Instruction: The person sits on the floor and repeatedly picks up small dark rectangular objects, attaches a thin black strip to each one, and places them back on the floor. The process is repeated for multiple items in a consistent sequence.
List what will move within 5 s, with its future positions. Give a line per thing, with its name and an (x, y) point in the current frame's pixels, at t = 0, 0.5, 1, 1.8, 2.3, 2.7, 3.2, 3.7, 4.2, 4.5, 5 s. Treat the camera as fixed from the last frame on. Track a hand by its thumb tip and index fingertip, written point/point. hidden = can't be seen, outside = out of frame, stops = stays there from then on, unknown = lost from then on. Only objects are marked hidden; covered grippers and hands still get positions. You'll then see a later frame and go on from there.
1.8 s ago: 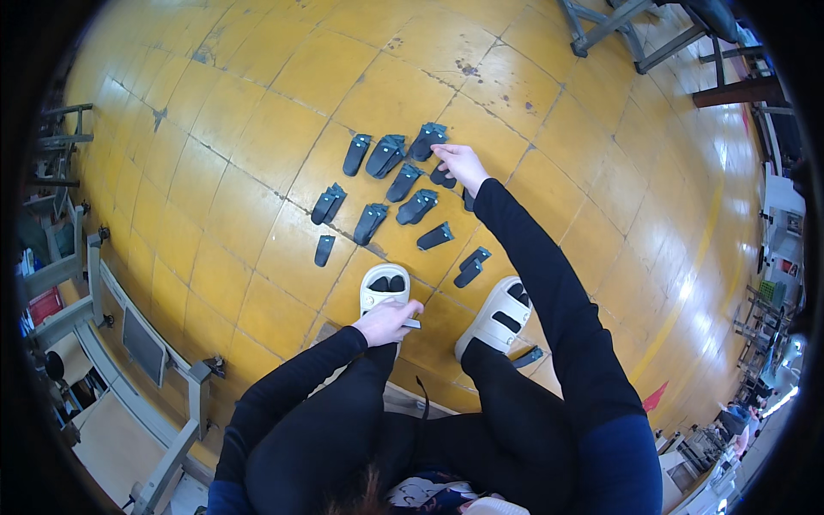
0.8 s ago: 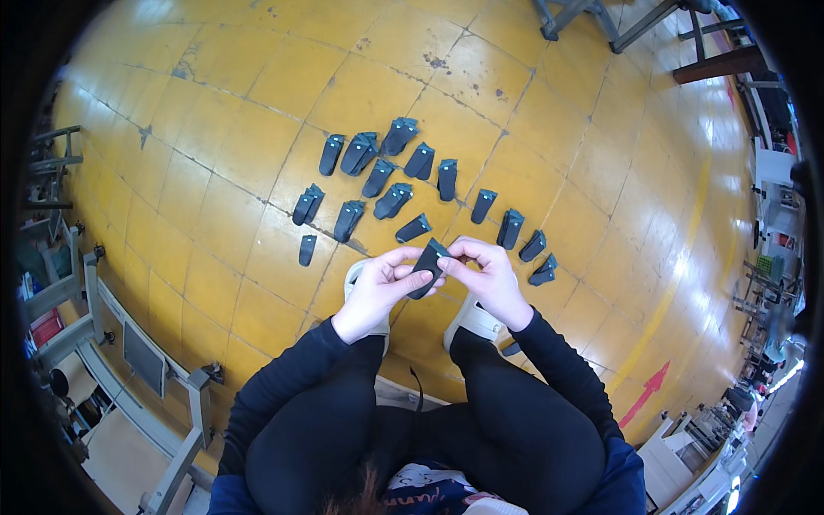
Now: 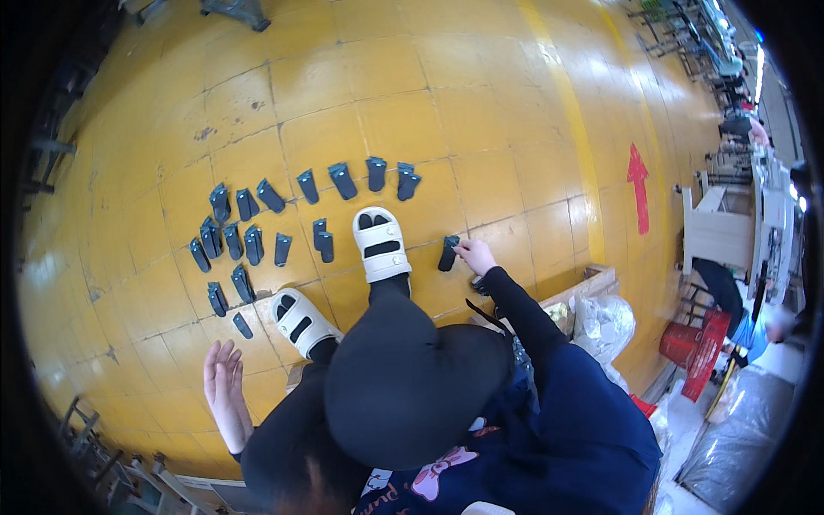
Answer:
bundle of dark fabric pieces: (479, 286) (479, 286) (479, 286) (460, 259) (205, 414) (221, 406) (245, 403) (249, 397) (216, 365) (218, 365) (222, 371)
green rubber band: hidden (481, 281) (481, 281) hidden hidden (281, 207) (315, 190) (318, 198) (286, 199) (291, 202) (297, 198)
left hand: (217, 364)/(218, 343) (195, 409)/(182, 369) (244, 406)/(232, 365) (287, 416)/(267, 377) (179, 474)/(143, 299) (270, 444)/(179, 321) (317, 474)/(216, 332) (320, 451)/(213, 320) (286, 395)/(167, 324) (276, 380)/(168, 324) (270, 382)/(164, 341)
right hand: (454, 249)/(457, 252) (492, 291)/(492, 292) (498, 339)/(499, 337) (459, 269)/(456, 238) (300, 421)/(235, 410) (269, 380)/(256, 400) (303, 373)/(292, 384) (295, 374)/(288, 378) (289, 377)/(285, 386) (274, 371)/(268, 381) (281, 362)/(275, 378)

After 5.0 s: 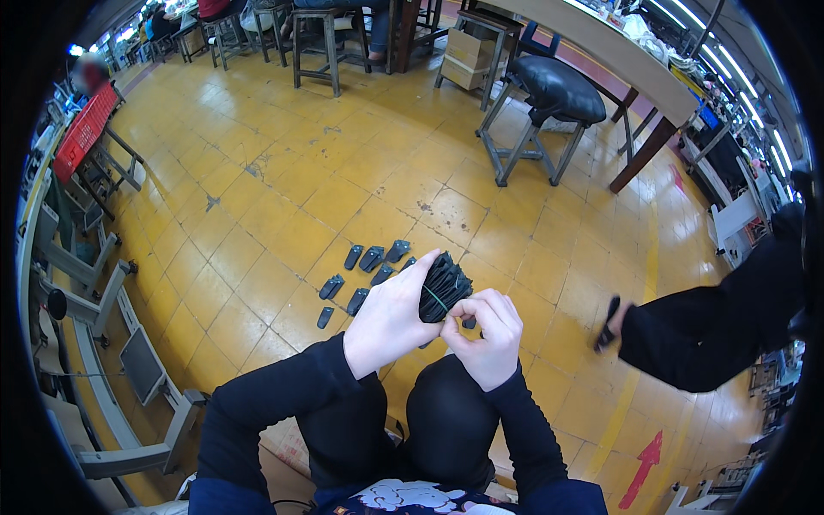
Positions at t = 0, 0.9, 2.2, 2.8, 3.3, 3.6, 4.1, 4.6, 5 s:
bundle of dark fabric pieces: (442, 288) (454, 283) (442, 294) (445, 328) (401, 293) (377, 282) (384, 301) (394, 312) (390, 317)
green rubber band: (436, 297) hidden (434, 303) (416, 343) hidden hidden hidden hidden hidden
left hand: (444, 317)/(435, 252) (425, 307)/(449, 255) (434, 316)/(440, 253) (448, 365)/(458, 304) (402, 297)/(410, 292) (370, 280)/(392, 280) (383, 302)/(399, 295) (389, 295)/(412, 305) (387, 305)/(400, 303)
right hand: (458, 316)/(461, 313) (456, 312)/(460, 309) (458, 315)/(462, 316) (489, 291)/(492, 289) (528, 323)/(528, 323) (490, 412)/(492, 414) (492, 445)/(496, 443) (451, 307)/(448, 299) (405, 311)/(404, 291)

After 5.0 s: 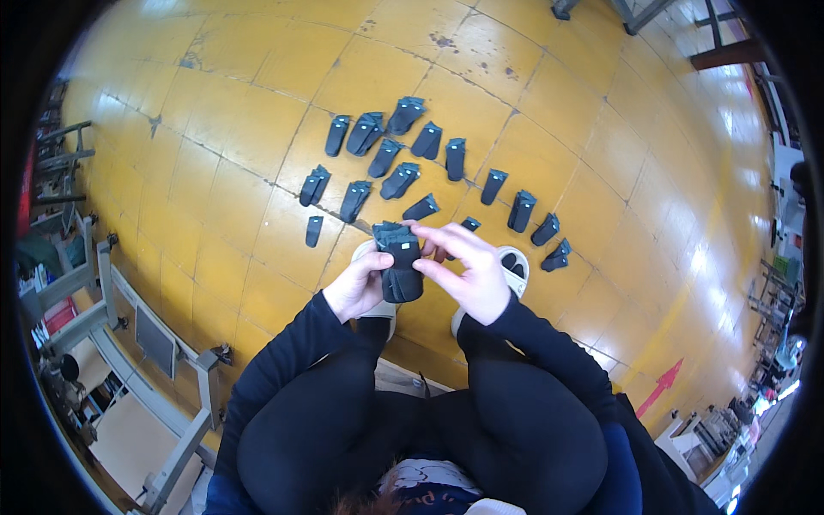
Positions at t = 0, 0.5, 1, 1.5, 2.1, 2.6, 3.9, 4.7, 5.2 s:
bundle of dark fabric pieces: (398, 263) (396, 278) (391, 275) (386, 282) (387, 280) (386, 280) hidden (386, 281) (386, 280)
dark fabric piece with green end: hidden (400, 286) (404, 284) (458, 278) stops
left hand: (389, 256)/(414, 229) (394, 274)/(401, 258) (385, 266)/(402, 265) (393, 281)/(395, 276) stops
right hand: (421, 268)/(417, 230) (414, 279)/(419, 267) (412, 281)/(417, 274) (466, 276)/(467, 271) stops

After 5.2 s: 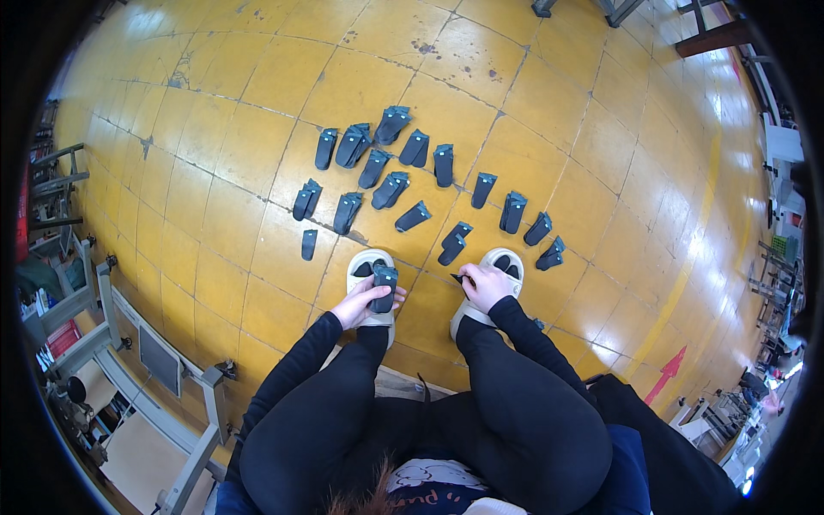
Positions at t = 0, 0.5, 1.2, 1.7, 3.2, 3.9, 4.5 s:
bundle of dark fabric pieces: (384, 289) (384, 288) (382, 289) (380, 288) (380, 289) (397, 310) (367, 276)
dark fabric piece with green end: (458, 278) (459, 278) (458, 279) (460, 279) (456, 273) (431, 274) (398, 238)
right hand: (467, 278)/(466, 275) (467, 279)/(466, 275) (465, 279)/(466, 275) (466, 279)/(465, 275) (464, 273)/(465, 268) (446, 272)/(451, 270) (454, 271)/(453, 268)

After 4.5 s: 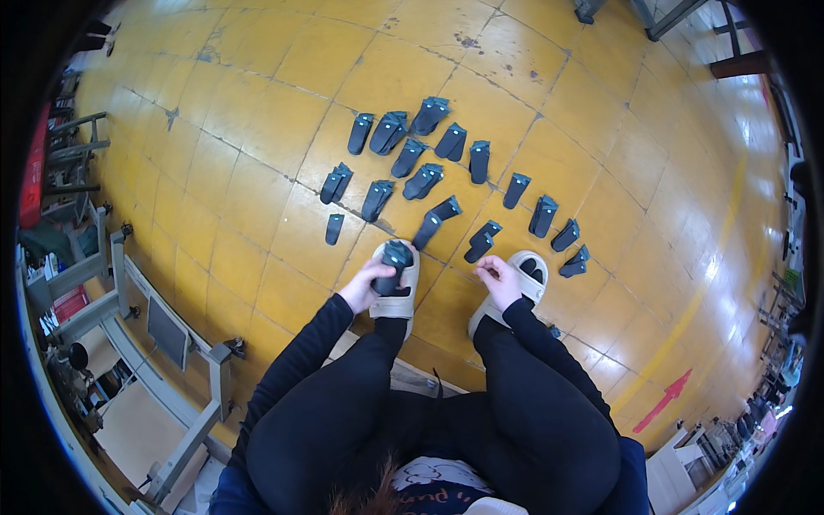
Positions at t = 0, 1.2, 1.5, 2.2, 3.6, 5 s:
bundle of dark fabric pieces: (391, 267) (364, 239) (412, 271) (422, 290) (420, 286) (416, 283)
dark fabric piece with green end: (426, 230) (316, 174) stops
dark fabric piece with green end: hidden hidden hidden (431, 293) (429, 291) (444, 270)
left hand: (393, 270)/(408, 250) (367, 235)/(375, 229) (421, 273)/(422, 256) (434, 290)/(433, 277) (419, 276)/(430, 270) (417, 275)/(429, 275)
right hand: (478, 269)/(478, 266) (473, 270)/(473, 265) (449, 274)/(448, 259) (442, 285)/(444, 279) (444, 281)/(439, 273) (456, 270)/(454, 273)

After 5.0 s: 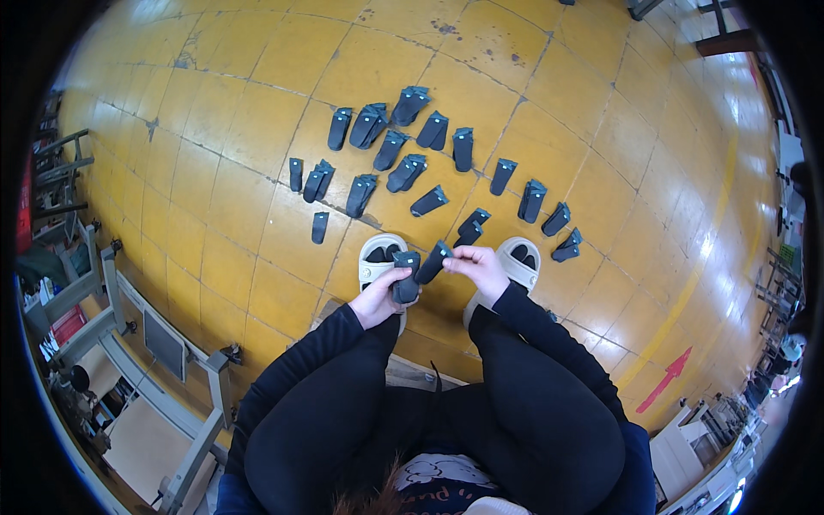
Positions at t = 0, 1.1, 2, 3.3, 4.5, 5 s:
dark fabric piece with green end: (433, 263) (429, 200) stops
dark fabric piece with green end: hidden hidden (412, 292) (423, 287) (437, 298) (431, 283)
left hand: (406, 269)/(419, 268) (408, 275)/(414, 265) (403, 273)/(410, 266) (411, 262)/(419, 243) (416, 287)/(425, 256) (422, 287)/(417, 239)
right hand: (445, 262)/(443, 264) (430, 261)/(426, 254) (426, 277)/(425, 274) (432, 277)/(427, 263) (430, 283)/(432, 275) (433, 280)/(436, 273)

